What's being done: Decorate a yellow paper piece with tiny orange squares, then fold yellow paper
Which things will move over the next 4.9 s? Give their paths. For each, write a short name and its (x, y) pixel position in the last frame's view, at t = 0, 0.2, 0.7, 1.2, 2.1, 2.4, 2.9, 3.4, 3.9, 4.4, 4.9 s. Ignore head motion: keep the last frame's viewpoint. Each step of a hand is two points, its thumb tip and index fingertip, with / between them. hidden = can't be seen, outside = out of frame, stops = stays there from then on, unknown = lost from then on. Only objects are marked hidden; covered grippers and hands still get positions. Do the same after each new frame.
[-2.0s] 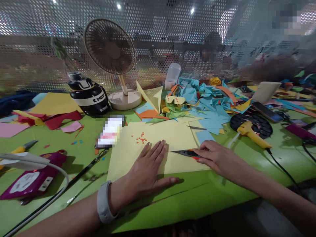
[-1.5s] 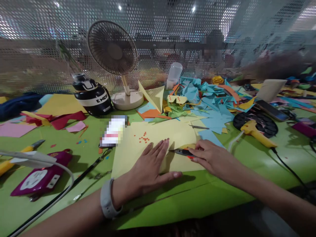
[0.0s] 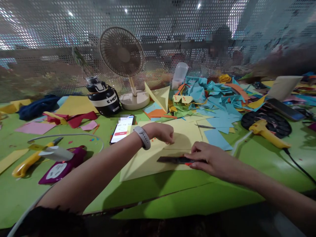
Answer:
orange utility knife: (188, 162) (198, 163) (232, 123) (217, 121) (222, 127) stops
narrow yellow paper strip: (179, 143) (179, 142) (179, 126) (146, 103) (147, 116) stops
small yellow paper sheet: (175, 153) (175, 153) (175, 153) (175, 153) (180, 132) (180, 131) (181, 136) (181, 140) (178, 147) (178, 148) (176, 144)
left hand: (171, 144)/(169, 145) (171, 146)/(174, 135) (169, 126)/(166, 128) (140, 108)/(138, 104) unknown
right hand: (191, 163)/(182, 158) (203, 166)/(192, 159) (236, 125)/(225, 121) (217, 121)/(215, 120) (185, 138)/(182, 140) (200, 136)/(194, 139) (194, 144)/(187, 143) (216, 140)/(207, 138) (192, 161)/(186, 158) (189, 155)/(191, 158) (188, 154)/(191, 156)

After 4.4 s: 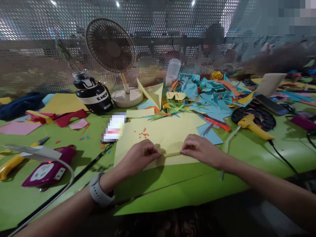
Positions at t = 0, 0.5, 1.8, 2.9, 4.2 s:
left hand: (160, 152)/(157, 155) (156, 150)/(154, 152) (190, 191)/(175, 147) (189, 184)/(176, 148) (189, 184)/(175, 150)
right hand: (182, 150)/(184, 152) (180, 149)/(183, 151) (175, 147)/(178, 149) (195, 146)/(198, 148) (176, 168)/(174, 147)

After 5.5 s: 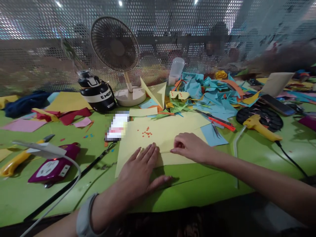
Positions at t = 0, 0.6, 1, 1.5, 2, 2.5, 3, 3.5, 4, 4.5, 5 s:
left hand: (167, 173)/(160, 148) (159, 150)/(155, 151) (158, 147)/(152, 151) (154, 146)/(148, 148) (184, 193)/(175, 148) unknown

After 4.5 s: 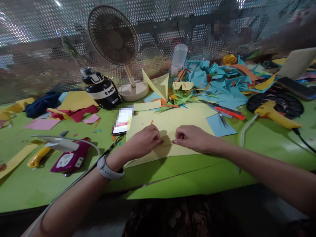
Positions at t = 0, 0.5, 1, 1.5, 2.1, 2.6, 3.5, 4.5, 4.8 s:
small yellow paper sheet: (168, 133) (169, 133) (166, 133) (176, 127) (185, 130) (186, 129) (185, 131) (181, 132) (181, 132)
left hand: (163, 140)/(158, 144) (165, 144)/(158, 145) (159, 143)/(152, 145) (184, 169)/(179, 135) (185, 174)/(182, 139) (184, 175)/(183, 140) (185, 176)/(181, 141) (188, 177)/(183, 141) (188, 177)/(183, 141)
right hand: (173, 142)/(178, 142) (173, 142)/(178, 142) (173, 142)/(178, 142) (177, 142)/(178, 143) (202, 141)/(205, 141) (198, 135)/(196, 128) (188, 160)/(193, 138) (190, 143)/(191, 142) (199, 142)/(201, 141)

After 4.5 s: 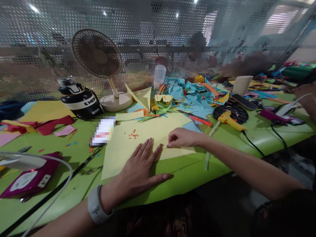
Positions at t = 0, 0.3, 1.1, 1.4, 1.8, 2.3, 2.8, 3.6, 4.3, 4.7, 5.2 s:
small yellow paper sheet: (160, 138) (160, 137) (166, 135) (165, 135) (163, 135) (160, 140) (156, 141) (160, 140) (157, 136) (157, 135) (161, 134)
left hand: (167, 178)/(162, 146) (167, 179)/(162, 146) (177, 179)/(167, 146) (178, 181)/(167, 146) (176, 179)/(168, 146) (166, 184)/(153, 148) (156, 184)/(143, 150) (153, 175)/(144, 149) (148, 153)/(151, 152) (150, 145)/(150, 148) (154, 150)/(161, 142)
right hand: (169, 147)/(170, 146) (176, 145)/(178, 145) (186, 144)/(187, 144) (173, 141)/(172, 134) (153, 166)/(159, 141) (172, 162)/(177, 140) (166, 150)/(170, 132) (185, 140)/(181, 126) (172, 144)/(172, 147) (168, 142)/(171, 143) (169, 140)/(171, 142)

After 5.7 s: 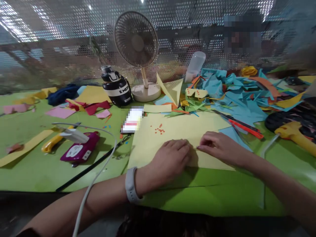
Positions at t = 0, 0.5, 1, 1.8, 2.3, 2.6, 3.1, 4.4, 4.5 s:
small yellow paper sheet: (190, 137) (186, 137) (184, 136) (181, 136) (186, 136) (184, 137) (187, 138) (188, 136) (188, 135)
left hand: (189, 156)/(190, 147) (176, 146)/(173, 149) (175, 147)/(173, 151) (164, 147)/(161, 150) (204, 204)/(196, 153) (203, 197)/(190, 147) (199, 196)/(191, 151) (193, 198)/(195, 152) (193, 199)/(195, 152)
right hand: (196, 147)/(201, 149) (197, 147)/(201, 150) (195, 147)/(199, 151) (194, 147)/(200, 151) (194, 146)/(199, 152) (193, 148)/(198, 152) (199, 147)/(204, 151) (211, 148)/(212, 149) (211, 148)/(213, 149)

